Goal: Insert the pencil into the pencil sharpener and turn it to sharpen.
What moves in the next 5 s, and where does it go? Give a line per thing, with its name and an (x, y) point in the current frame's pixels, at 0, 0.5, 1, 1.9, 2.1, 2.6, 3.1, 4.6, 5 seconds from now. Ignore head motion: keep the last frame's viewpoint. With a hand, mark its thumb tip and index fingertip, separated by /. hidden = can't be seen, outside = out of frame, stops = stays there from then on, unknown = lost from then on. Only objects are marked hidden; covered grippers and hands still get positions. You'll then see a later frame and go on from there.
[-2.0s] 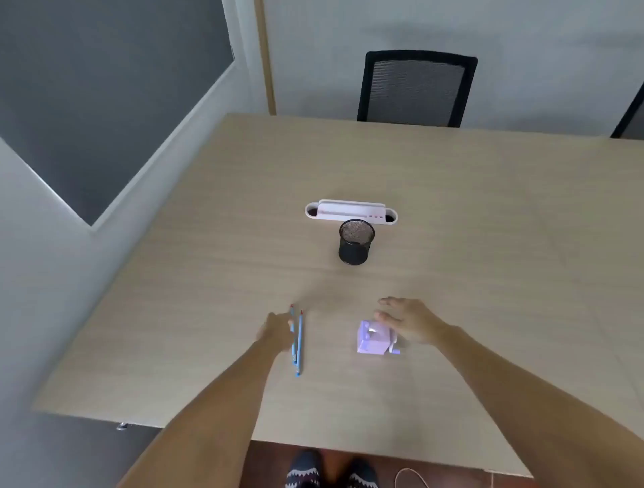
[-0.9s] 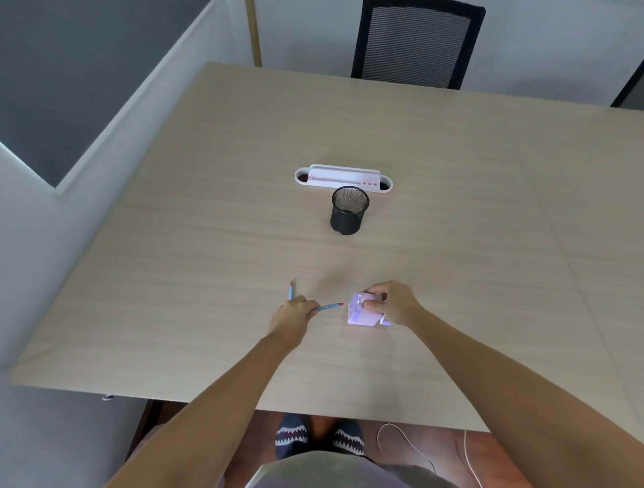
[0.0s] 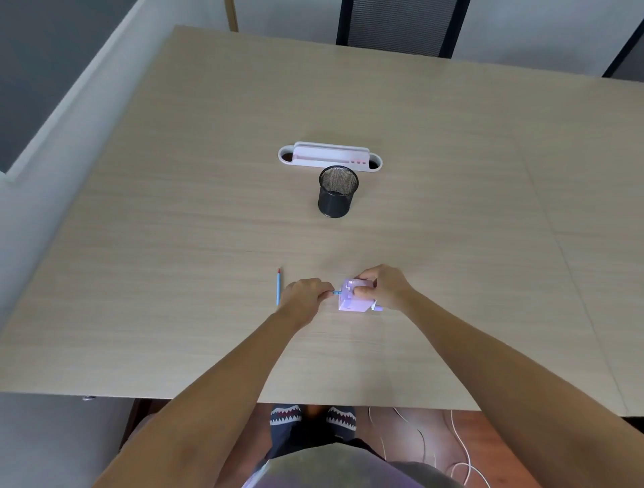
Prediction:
blue pencil: (333, 293) (337, 292) (318, 292) (319, 293) (319, 297) (319, 293) stops
left hand: (327, 287)/(330, 290) (329, 292)/(334, 290) (355, 317)/(353, 284) (352, 319)/(359, 296) (353, 316)/(359, 299) (349, 324)/(357, 296) (352, 323)/(357, 297) (352, 325)/(356, 296) (354, 315)/(358, 289)
right hand: (360, 291)/(358, 291) (359, 292)/(356, 286) (386, 314)/(385, 319) (394, 291)/(391, 294) (387, 297)/(389, 297) (389, 280)/(389, 284) (392, 299)/(391, 306) (394, 289)/(391, 298) (383, 316)/(384, 322)

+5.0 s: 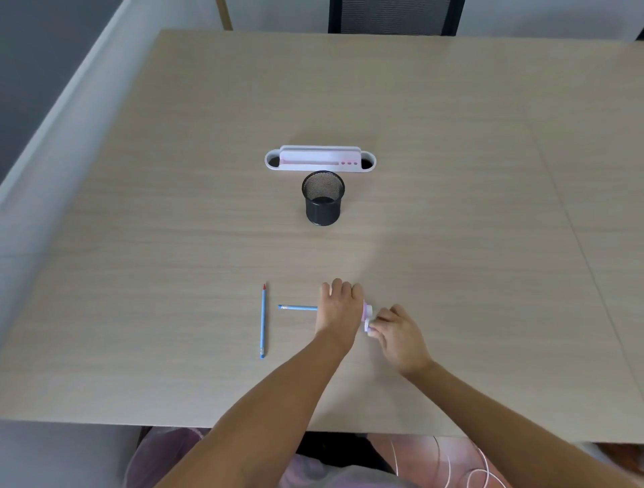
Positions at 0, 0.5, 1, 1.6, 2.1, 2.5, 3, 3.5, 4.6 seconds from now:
right hand: (374, 334)/(374, 340) (378, 310)/(375, 312) (375, 289)/(376, 295) (376, 283)/(377, 288) (384, 299)/(382, 307) (381, 329)/(377, 339) (379, 327)/(376, 335) (380, 318)/(376, 324) (382, 323)/(378, 328)

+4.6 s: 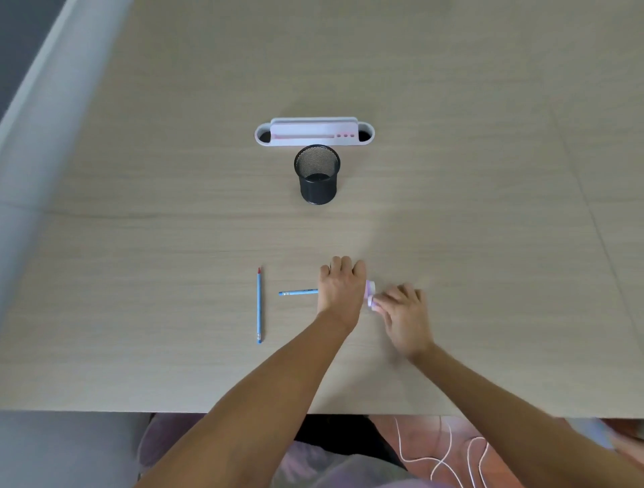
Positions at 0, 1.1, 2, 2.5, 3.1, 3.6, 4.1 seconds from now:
right hand: (382, 305)/(377, 309) (385, 306)/(391, 320) (387, 285)/(386, 290) (388, 297)/(384, 305) (388, 288)/(384, 293) (391, 292)/(386, 297) (391, 277)/(389, 282)

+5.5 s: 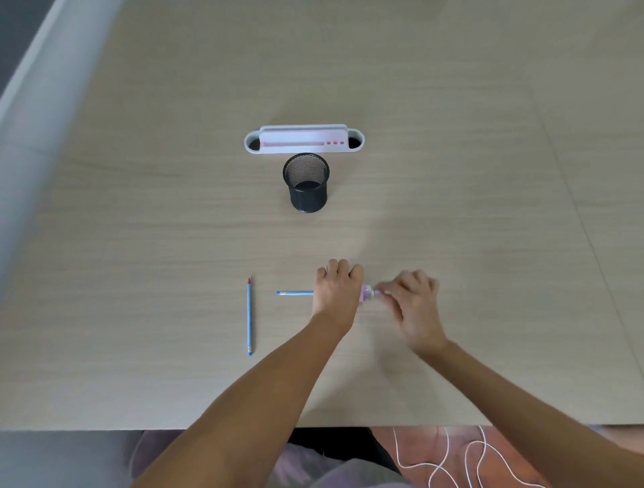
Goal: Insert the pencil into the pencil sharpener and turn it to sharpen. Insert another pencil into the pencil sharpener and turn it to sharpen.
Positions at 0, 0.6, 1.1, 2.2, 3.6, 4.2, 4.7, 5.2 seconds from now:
blue pencil: (304, 293) (304, 295) (304, 294) (307, 293) (318, 292) (271, 288) (224, 289) (229, 296)
left hand: (339, 315)/(346, 288) (341, 317)/(346, 289) (348, 312)/(350, 289) (339, 320)/(347, 291) (324, 289)/(323, 293) (308, 300)/(282, 293) (223, 301)/(233, 297) (252, 300)/(237, 301)
right hand: (382, 289)/(379, 293) (376, 265)/(374, 269) (378, 250)/(369, 258) (381, 319)/(384, 327) (352, 305)/(347, 279) (354, 303)/(346, 280) (352, 302)/(345, 276) (353, 300)/(346, 275)

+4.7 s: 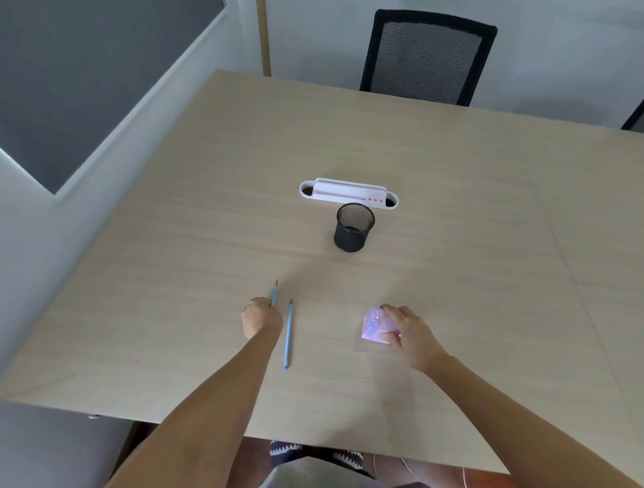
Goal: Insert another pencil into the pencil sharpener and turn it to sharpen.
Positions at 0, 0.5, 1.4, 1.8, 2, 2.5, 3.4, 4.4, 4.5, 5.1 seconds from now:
blue pencil: (289, 334) (289, 334) (335, 322) (335, 314) (333, 310) (344, 312) (331, 310) stops
purple crank pencil sharpener: (378, 326) (378, 326) (378, 326) (369, 323) (363, 317) (364, 317) (374, 320) stops
left hand: (269, 315)/(277, 313) (295, 317)/(280, 316) (325, 323)/(330, 323) (327, 311)/(333, 314) (327, 306)/(330, 309) (337, 306)/(341, 313) (361, 321)/(366, 302) (361, 324)/(369, 302) (364, 324)/(369, 302) (364, 335)/(369, 313)
right hand: (386, 331)/(381, 308) (387, 330)/(382, 307) (387, 332)/(382, 309) (377, 328)/(372, 306) (370, 322)/(364, 301) (369, 322)/(365, 300) (386, 333)/(383, 338) (395, 341)/(394, 348) (400, 330)/(399, 333) (401, 332)/(397, 333)

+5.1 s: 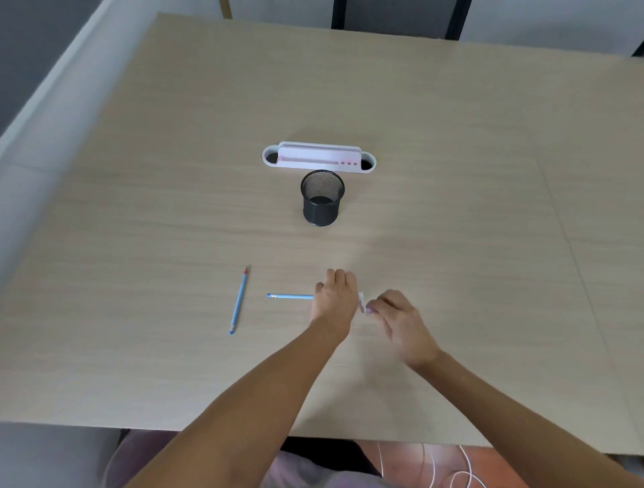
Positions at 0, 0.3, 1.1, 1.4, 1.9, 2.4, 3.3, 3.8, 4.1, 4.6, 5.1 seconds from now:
left hand: (336, 318)/(340, 294) (337, 323)/(340, 296) (336, 310)/(343, 288) (337, 315)/(343, 289) (340, 331)/(343, 303) (334, 315)/(341, 286) (342, 314)/(345, 287) (336, 304)/(345, 281) (338, 315)/(344, 289) (338, 327)/(345, 299) (341, 312)/(346, 285)
right hand: (373, 314)/(369, 316) (372, 290)/(364, 292) (374, 326)/(367, 328) (385, 283)/(377, 291) (374, 311)/(375, 321) (375, 322)/(364, 321) (375, 285)/(373, 291) (379, 316)/(373, 318) (373, 289)/(367, 292) (373, 274)/(370, 277) (377, 313)/(374, 318)

